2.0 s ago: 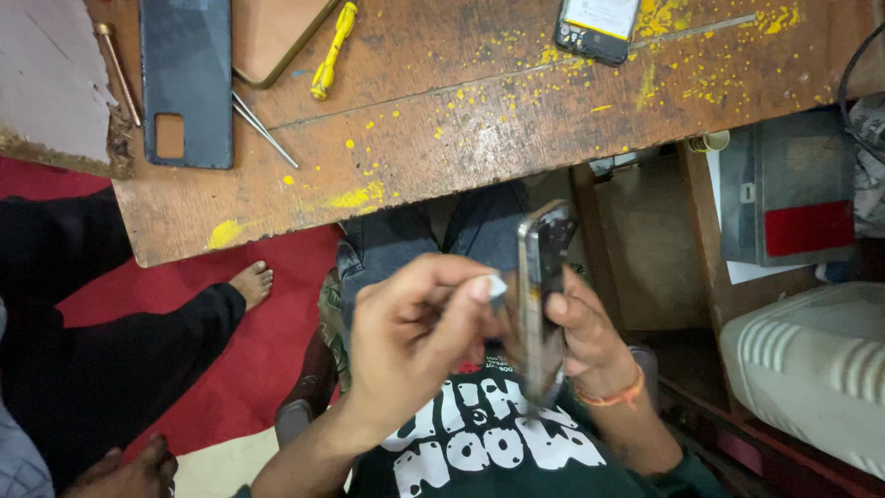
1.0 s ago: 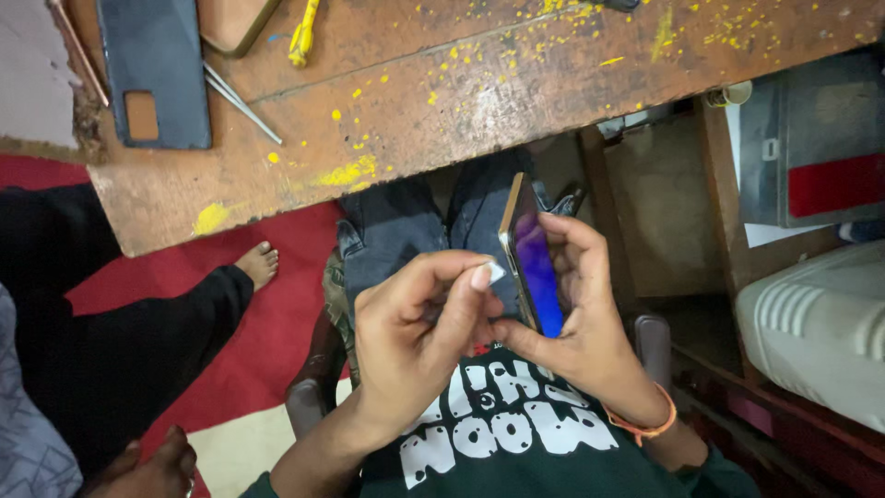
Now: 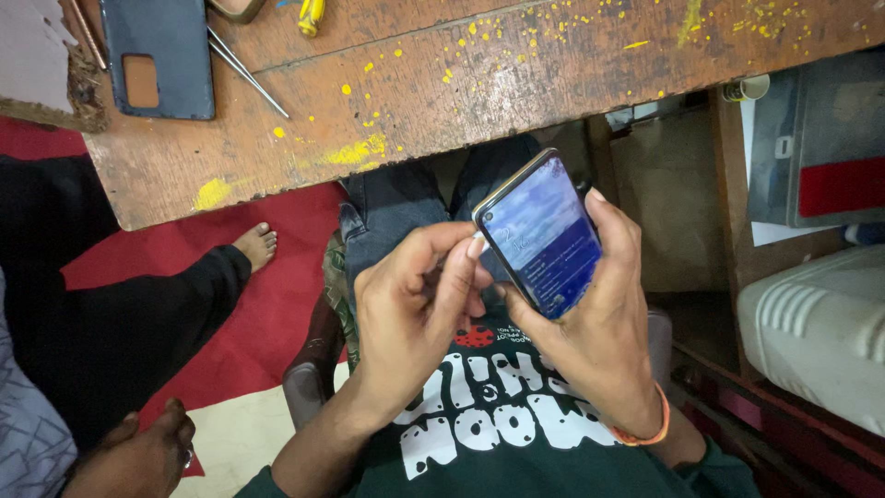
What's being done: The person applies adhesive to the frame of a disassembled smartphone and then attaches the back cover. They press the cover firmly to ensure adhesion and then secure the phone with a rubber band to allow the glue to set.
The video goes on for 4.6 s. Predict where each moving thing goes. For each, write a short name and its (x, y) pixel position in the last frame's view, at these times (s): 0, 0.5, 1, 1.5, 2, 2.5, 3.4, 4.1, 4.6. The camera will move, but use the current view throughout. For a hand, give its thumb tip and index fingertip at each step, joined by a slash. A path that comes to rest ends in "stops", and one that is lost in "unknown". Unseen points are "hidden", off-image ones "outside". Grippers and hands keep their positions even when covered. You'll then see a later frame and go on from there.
smartphone with exposed back and gold frame: (541, 235) (524, 232) (521, 237) (504, 252) (491, 253) (526, 168) (547, 79) (556, 123) (554, 125)
small SIM card tray: (481, 242) (468, 253) (456, 263) hidden hidden hidden hidden hidden hidden
left hand: (474, 251)/(478, 233) (463, 238)/(450, 192) (439, 280)/(451, 211) (459, 273)/(447, 229) (450, 254)/(435, 202) (464, 114)/(453, 47) (480, 152)/(461, 94) (479, 198)/(463, 138) (564, 255)/(496, 125)
right hand: (507, 288)/(600, 193) (511, 287)/(576, 193) (516, 298)/(569, 193) (497, 309)/(540, 202) (486, 338)/(535, 215) (619, 192)/(528, 182) (629, 80)/(516, 86) (641, 112)/(519, 119) (684, 124)/(552, 111)

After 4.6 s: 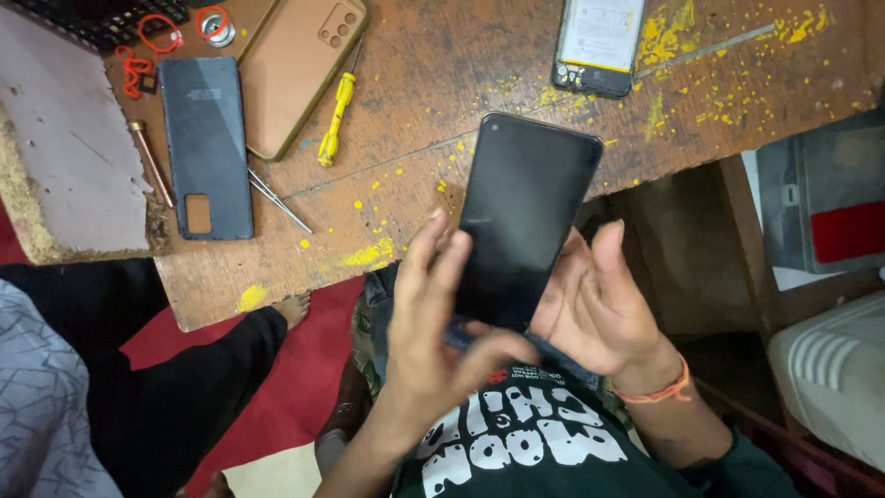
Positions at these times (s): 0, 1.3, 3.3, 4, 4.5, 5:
smartphone with exposed back and gold frame: (519, 224) (487, 150) (486, 142) stops
blue and white glue tube: hidden hidden (440, 254) (430, 303) (277, 269) (396, 292)
small white glue cap: hidden hidden hidden (533, 269) (497, 20) outside
left hand: (525, 343)/(458, 247) (441, 201)/(429, 145) (483, 269)/(473, 197) (436, 316)/(427, 259) (243, 300)/(272, 249) (440, 290)/(423, 240)
right hand: (619, 227)/(518, 210) (584, 104)/(605, 57) (555, 287)/(557, 219) (537, 278)/(541, 278) (498, 27)/(502, 13) (610, 206)/(600, 175)

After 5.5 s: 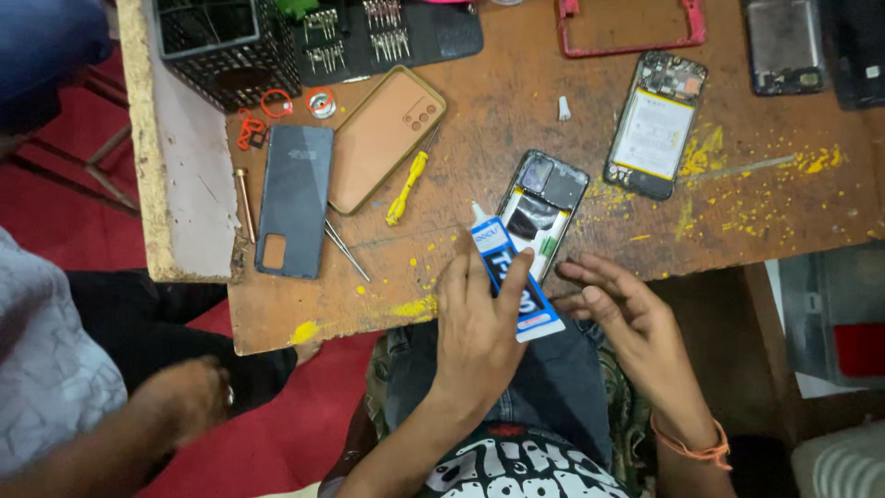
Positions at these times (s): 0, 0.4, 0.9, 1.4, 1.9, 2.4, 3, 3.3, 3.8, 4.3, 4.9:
smartphone with exposed back and gold frame: (536, 217) (543, 238) (604, 261) (587, 309) (568, 337) (562, 352) (555, 354) (550, 349) (529, 349) (522, 357) (522, 367)
blue and white glue tube: (513, 277) (465, 264) (445, 365) (501, 393) (513, 403) (510, 408) (494, 411) (479, 414) (454, 417) (437, 417) (425, 417)
left hand: (521, 307)/(521, 246) (522, 315)/(463, 230) (510, 392)/(465, 351) (540, 412)/(484, 363) (550, 413)/(505, 363) (546, 414)/(503, 367) (532, 411)/(490, 367) (521, 409)/(478, 369) (492, 406)/(452, 368) (479, 401)/(437, 373) (465, 401)/(427, 373)
right hand: (596, 290)/(584, 258) (599, 254)/(560, 231) (611, 245)/(550, 224) (568, 340)/(523, 309) (567, 370)/(535, 335) (564, 381)/(544, 344) (561, 383)/(541, 344) (559, 376)/(528, 341) (554, 374)/(517, 340) (551, 379)/(517, 347) (556, 382)/(529, 353)

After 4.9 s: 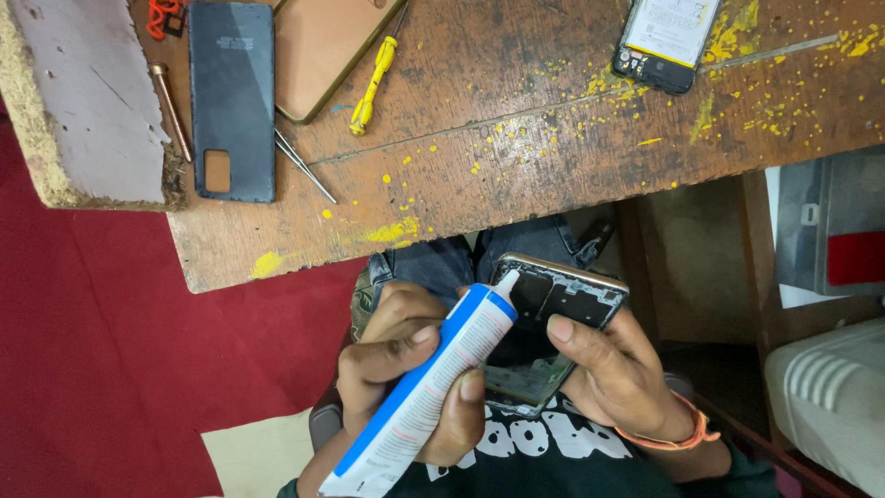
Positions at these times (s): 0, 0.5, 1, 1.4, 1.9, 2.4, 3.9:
smartphone with exposed back and gold frame: (543, 332) (543, 333) (543, 333) (543, 334) (547, 330) (554, 325) (586, 303)
left hand: (468, 365)/(421, 341) (470, 366)/(419, 343) (455, 368)/(404, 344) (450, 366)/(403, 344) (453, 368)/(410, 346) (455, 371)/(414, 346) (474, 375)/(436, 354)
right hand: (564, 324)/(531, 291) (561, 324)/(525, 288) (569, 324)/(530, 293) (568, 323)/(535, 290) (571, 318)/(537, 280) (574, 309)/(523, 263) (619, 292)/(566, 236)

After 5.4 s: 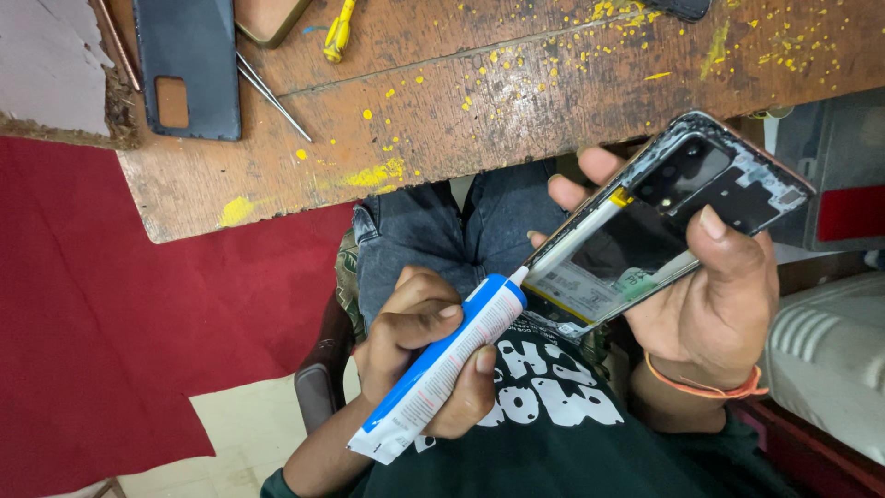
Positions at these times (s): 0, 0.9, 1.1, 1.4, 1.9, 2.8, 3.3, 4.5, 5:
smartphone with exposed back and gold frame: (653, 225) (619, 187) (616, 175) (622, 170) (638, 159) (643, 155) stops
blue and white glue tube: (440, 367) (420, 351) (417, 349) (418, 348) (419, 348) (439, 359) (450, 365) (477, 371) (483, 374)
left hand: (479, 340)/(445, 319) (459, 318)/(423, 303) (455, 313)/(422, 299) (457, 314)/(421, 301) (457, 314)/(421, 302) (477, 326)/(446, 312) (485, 335)/(455, 319) (508, 351)/(481, 326) (511, 350)/(488, 327)
right hand: (711, 219)/(652, 166) (678, 152)/(594, 117) (681, 133)/(595, 95) (685, 128)/(600, 91) (713, 120)/(642, 84) (721, 121)/(653, 75) (721, 114)/(657, 63) (717, 122)/(648, 67) (719, 120)/(649, 69)

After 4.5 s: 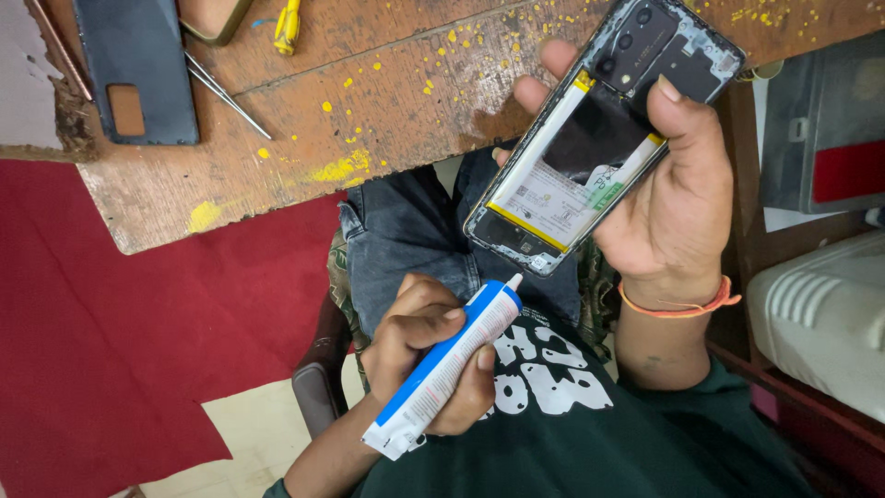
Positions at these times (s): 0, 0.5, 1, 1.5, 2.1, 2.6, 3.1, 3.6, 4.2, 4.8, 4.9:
smartphone with exposed back and gold frame: (604, 136) (606, 137) (610, 140) (606, 138) (600, 140) (579, 151) (556, 164) (538, 180) (514, 206) (498, 223) (498, 223)
left hand: (479, 344)/(446, 320) (483, 342)/(454, 321) (469, 339)/(438, 320) (494, 348)/(465, 324) (494, 345)/(466, 320) (495, 339)/(467, 317) (495, 335)/(466, 313) (496, 329)/(466, 307) (491, 326)/(462, 301) stops
right hand: (674, 92)/(602, 39) (676, 90)/(604, 41) (679, 92)/(607, 43) (677, 91)/(601, 42) (666, 90)/(591, 47) (664, 99)/(564, 75) (718, 97)/(544, 82) (679, 117)/(518, 106) (633, 147)/(483, 128) (611, 160)/(469, 145) (609, 160)/(468, 145)

